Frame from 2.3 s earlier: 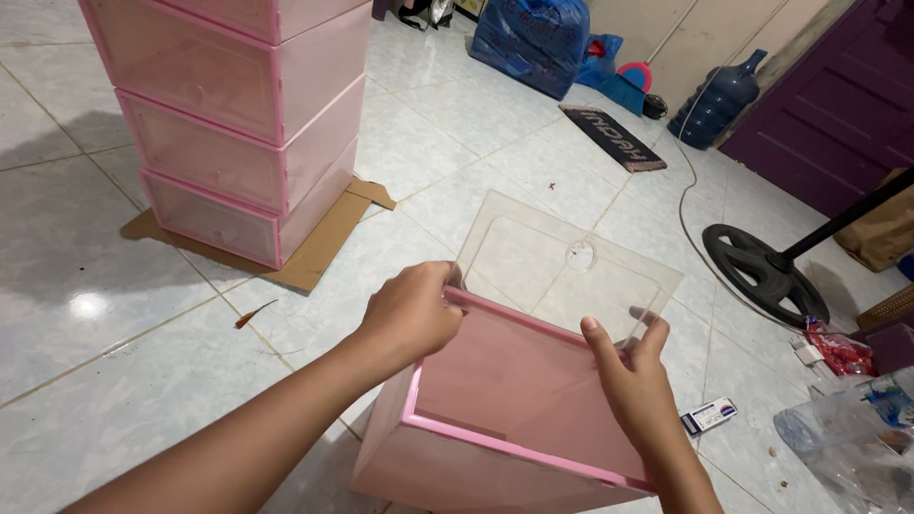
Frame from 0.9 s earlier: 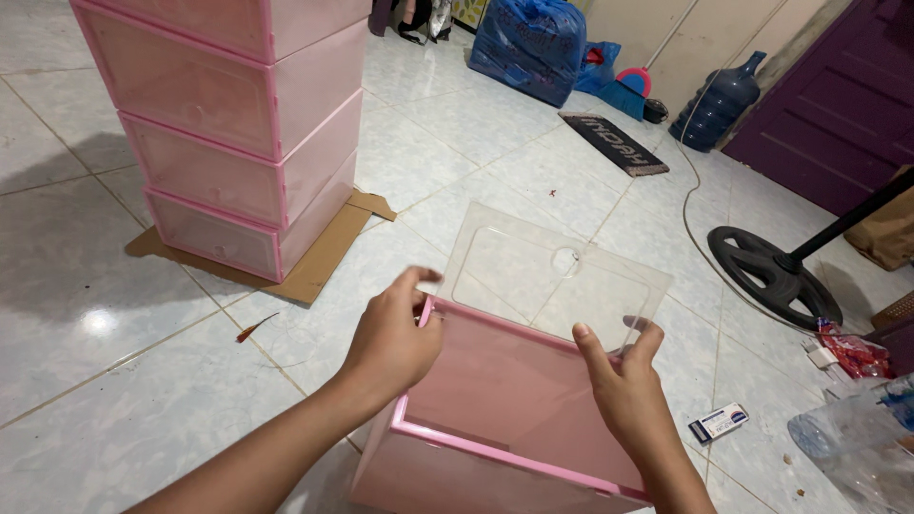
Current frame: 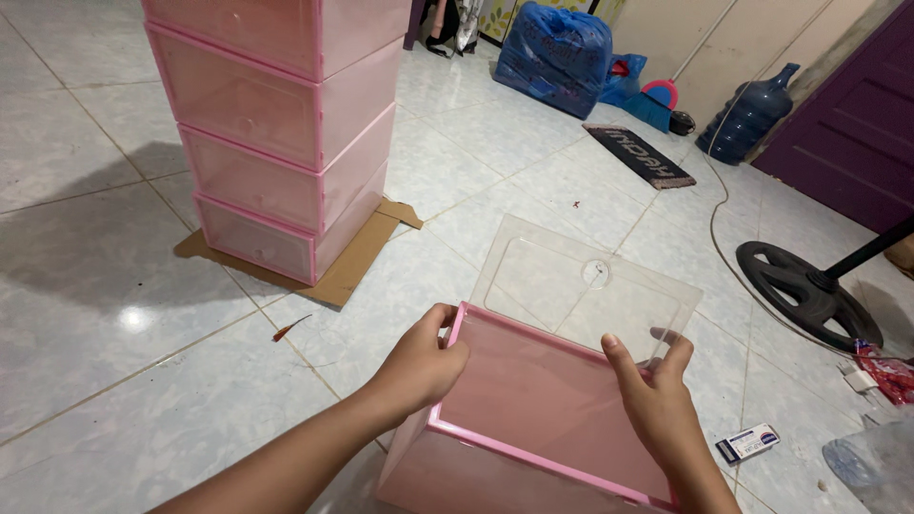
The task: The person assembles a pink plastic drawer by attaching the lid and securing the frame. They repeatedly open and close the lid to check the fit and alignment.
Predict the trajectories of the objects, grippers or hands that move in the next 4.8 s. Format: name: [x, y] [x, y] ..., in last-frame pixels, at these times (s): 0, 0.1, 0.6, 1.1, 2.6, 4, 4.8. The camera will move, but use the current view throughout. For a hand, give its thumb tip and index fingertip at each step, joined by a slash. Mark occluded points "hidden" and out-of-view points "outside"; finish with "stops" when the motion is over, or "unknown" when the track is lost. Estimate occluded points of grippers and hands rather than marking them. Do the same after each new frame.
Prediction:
pink plastic box with clear hinged lid: [540, 414] [541, 413] [529, 417] [539, 418] [542, 412] [541, 359] [540, 366]
left hand: [463, 345]/[460, 314] [469, 339]/[457, 313] [487, 341]/[482, 325] [484, 337]/[475, 319] [450, 446]/[465, 393] [518, 405]/[518, 412] [517, 427]/[513, 416]
right hand: [611, 340]/[661, 336] [610, 339]/[660, 336] [594, 375]/[665, 339] [628, 363]/[642, 336] [482, 483]/[512, 456] [542, 455]/[553, 440] [530, 472]/[543, 441]

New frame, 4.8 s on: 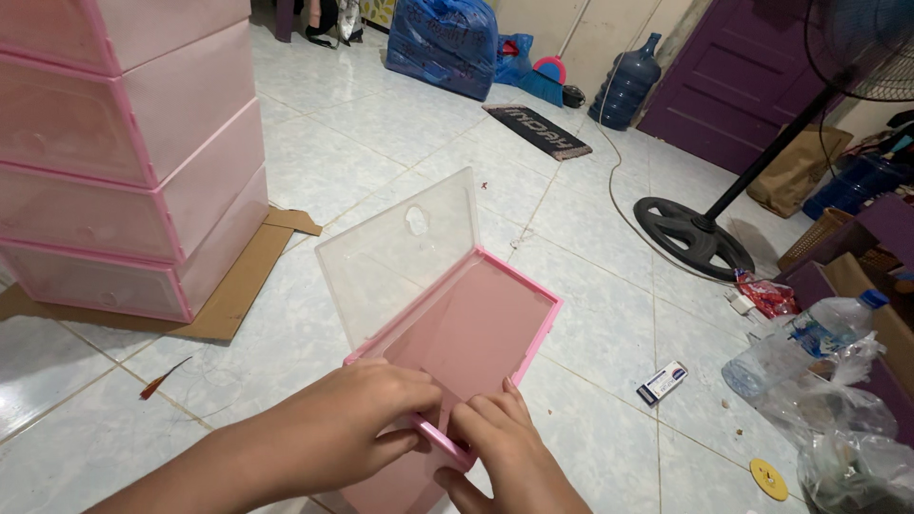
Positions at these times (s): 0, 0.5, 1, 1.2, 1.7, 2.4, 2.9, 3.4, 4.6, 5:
pink plastic box with clear hinged lid: [443, 368] [447, 368] [446, 363] [443, 361] [447, 354] [447, 362] [447, 367] [444, 373] [490, 401] [483, 401]
left hand: [421, 446]/[415, 434] [424, 448]/[425, 429] [424, 447]/[429, 428] [430, 447]/[434, 433] [433, 460]/[438, 427] [430, 450]/[420, 429] [430, 426]/[440, 405] [447, 430]/[444, 410] [418, 468]/[413, 427] [473, 461]/[455, 419]
right hand: [453, 481]/[460, 445] [460, 482]/[460, 453] [453, 480]/[462, 442] [450, 484]/[460, 441] [460, 452]/[467, 443] [440, 467]/[447, 418] [467, 444]/[467, 398] [460, 475]/[462, 402] [503, 472]/[512, 428] [496, 455]/[508, 422]

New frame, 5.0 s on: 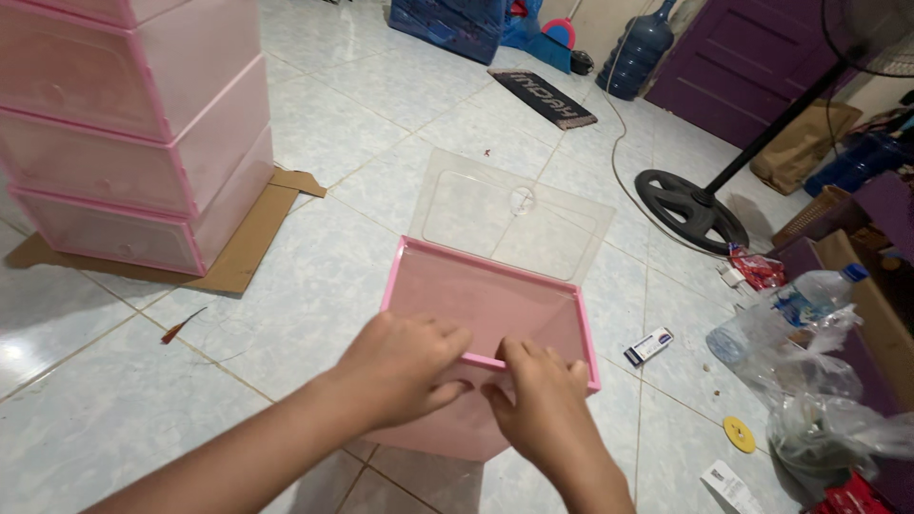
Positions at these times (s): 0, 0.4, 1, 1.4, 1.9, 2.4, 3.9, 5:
pink plastic box with clear hinged lid: [478, 343] [474, 339] [457, 336] [457, 338] [450, 330] [439, 308] [438, 342] [448, 371]
left hand: [466, 393]/[452, 356] [468, 388]/[431, 361] [482, 385]/[428, 357] [484, 371]/[422, 349] [499, 391]/[498, 362] [505, 422]/[495, 378] [451, 395]/[442, 378] [386, 350]/[389, 321]
right hand: [488, 392]/[500, 364] [499, 406]/[524, 369] [512, 415]/[527, 368] [512, 439]/[526, 371] [483, 452]/[492, 379] [541, 336]/[569, 314] [455, 438]/[468, 389] [565, 276]/[594, 253]

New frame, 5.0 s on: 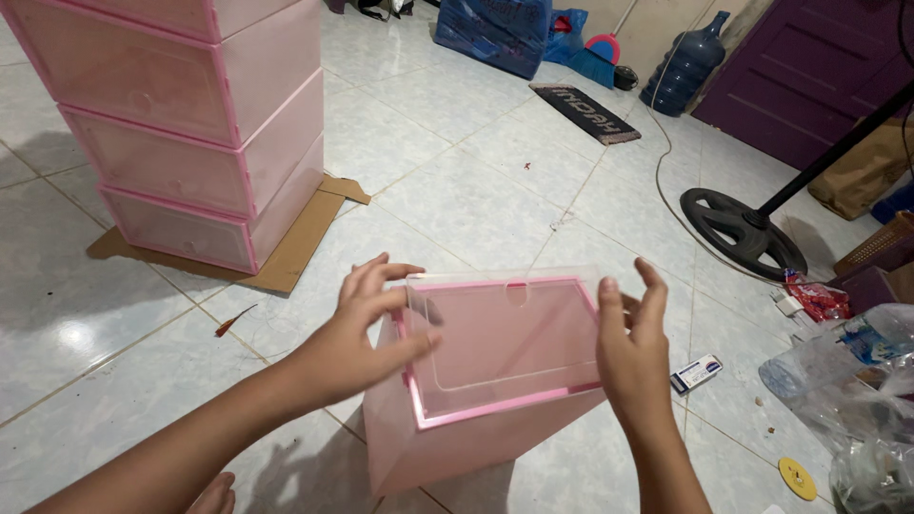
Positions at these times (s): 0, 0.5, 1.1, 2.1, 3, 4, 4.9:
pink plastic box with clear hinged lid: [488, 374] [480, 377] [475, 376] [477, 379] [494, 389] stops
left hand: [432, 349]/[434, 322] [444, 290]/[434, 266] [450, 289]/[429, 283] [445, 286]/[432, 290] [488, 297]/[481, 302] [484, 294]/[489, 294] [497, 340]/[475, 307]
right hand: [608, 287]/[637, 266] [534, 308]/[554, 276] [507, 291]/[515, 267] [497, 290]/[505, 283] [512, 302]/[519, 305] [505, 295]/[505, 305] [524, 336]/[562, 311]

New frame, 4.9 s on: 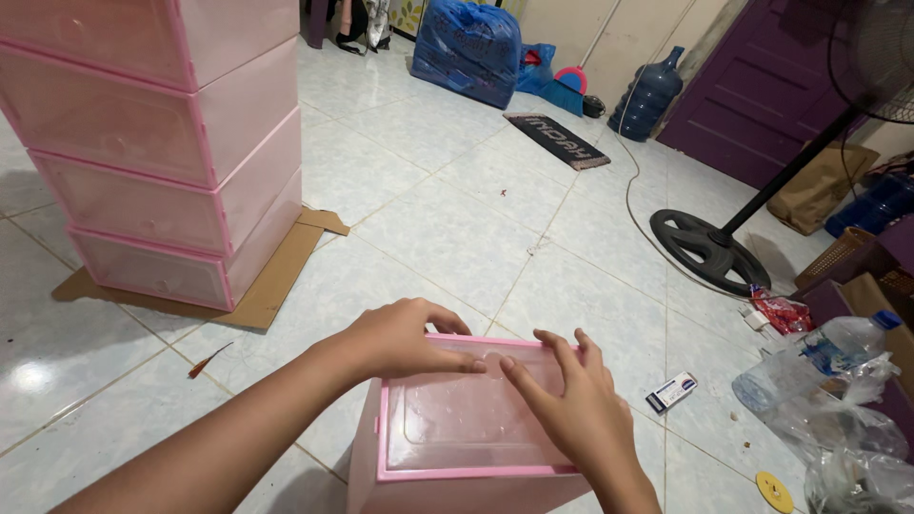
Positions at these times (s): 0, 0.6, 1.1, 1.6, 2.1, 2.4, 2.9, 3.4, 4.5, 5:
pink plastic box with clear hinged lid: [474, 431] [470, 427] [482, 330] [510, 285] [513, 215] [517, 200] [555, 210] [574, 258] [457, 414] [452, 415]
left hand: [477, 377]/[455, 343] [474, 359]/[447, 337] [481, 377]/[482, 330] [446, 384]/[442, 325] [406, 350]/[377, 299] [402, 333]/[373, 284] [426, 357]/[390, 270] [422, 398]/[410, 288] [490, 491]/[490, 335] [487, 457]/[519, 374]
right hand: [504, 371]/[541, 343] [590, 387]/[576, 384] [613, 380]/[607, 363] [585, 399]/[598, 405] [597, 413]/[616, 399] [567, 415]/[596, 373] [557, 398]/[594, 382] [555, 419]/[580, 408] [613, 416]/[612, 398] [476, 463]/[552, 330]

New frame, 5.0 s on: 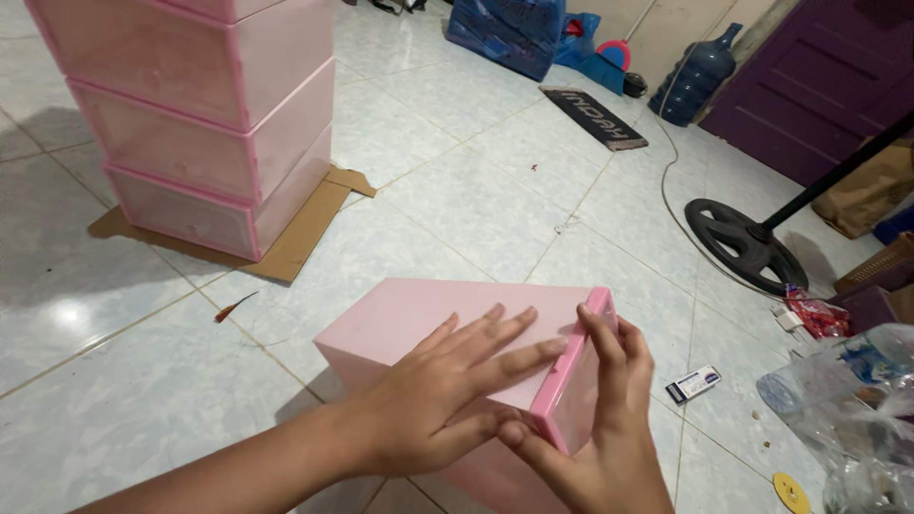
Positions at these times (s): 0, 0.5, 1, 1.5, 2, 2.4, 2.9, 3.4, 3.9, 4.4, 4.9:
pink plastic box with clear hinged lid: [478, 378] [453, 377] [486, 424] [501, 410] [500, 395] [510, 396] [503, 400] [504, 391] [501, 379] [504, 373] [612, 210]
left hand: [512, 423]/[551, 343] [480, 399]/[497, 347] [437, 337]/[449, 327] [380, 353]/[408, 326] [420, 328]/[445, 301] [453, 295]/[463, 300] [525, 335]/[507, 281] [542, 359]/[552, 304] [489, 297]/[479, 241] [441, 364]/[431, 326] [791, 248]/[846, 212]
right hand: [501, 427]/[589, 301] [479, 411]/[536, 299] [441, 359]/[509, 258] [384, 365]/[418, 284] [549, 362]/[581, 320] [558, 358]/[591, 321] [575, 341]/[590, 318] [552, 355]/[576, 319] [548, 371]/[568, 337] [549, 367]/[569, 331] [726, 352]/[801, 291]

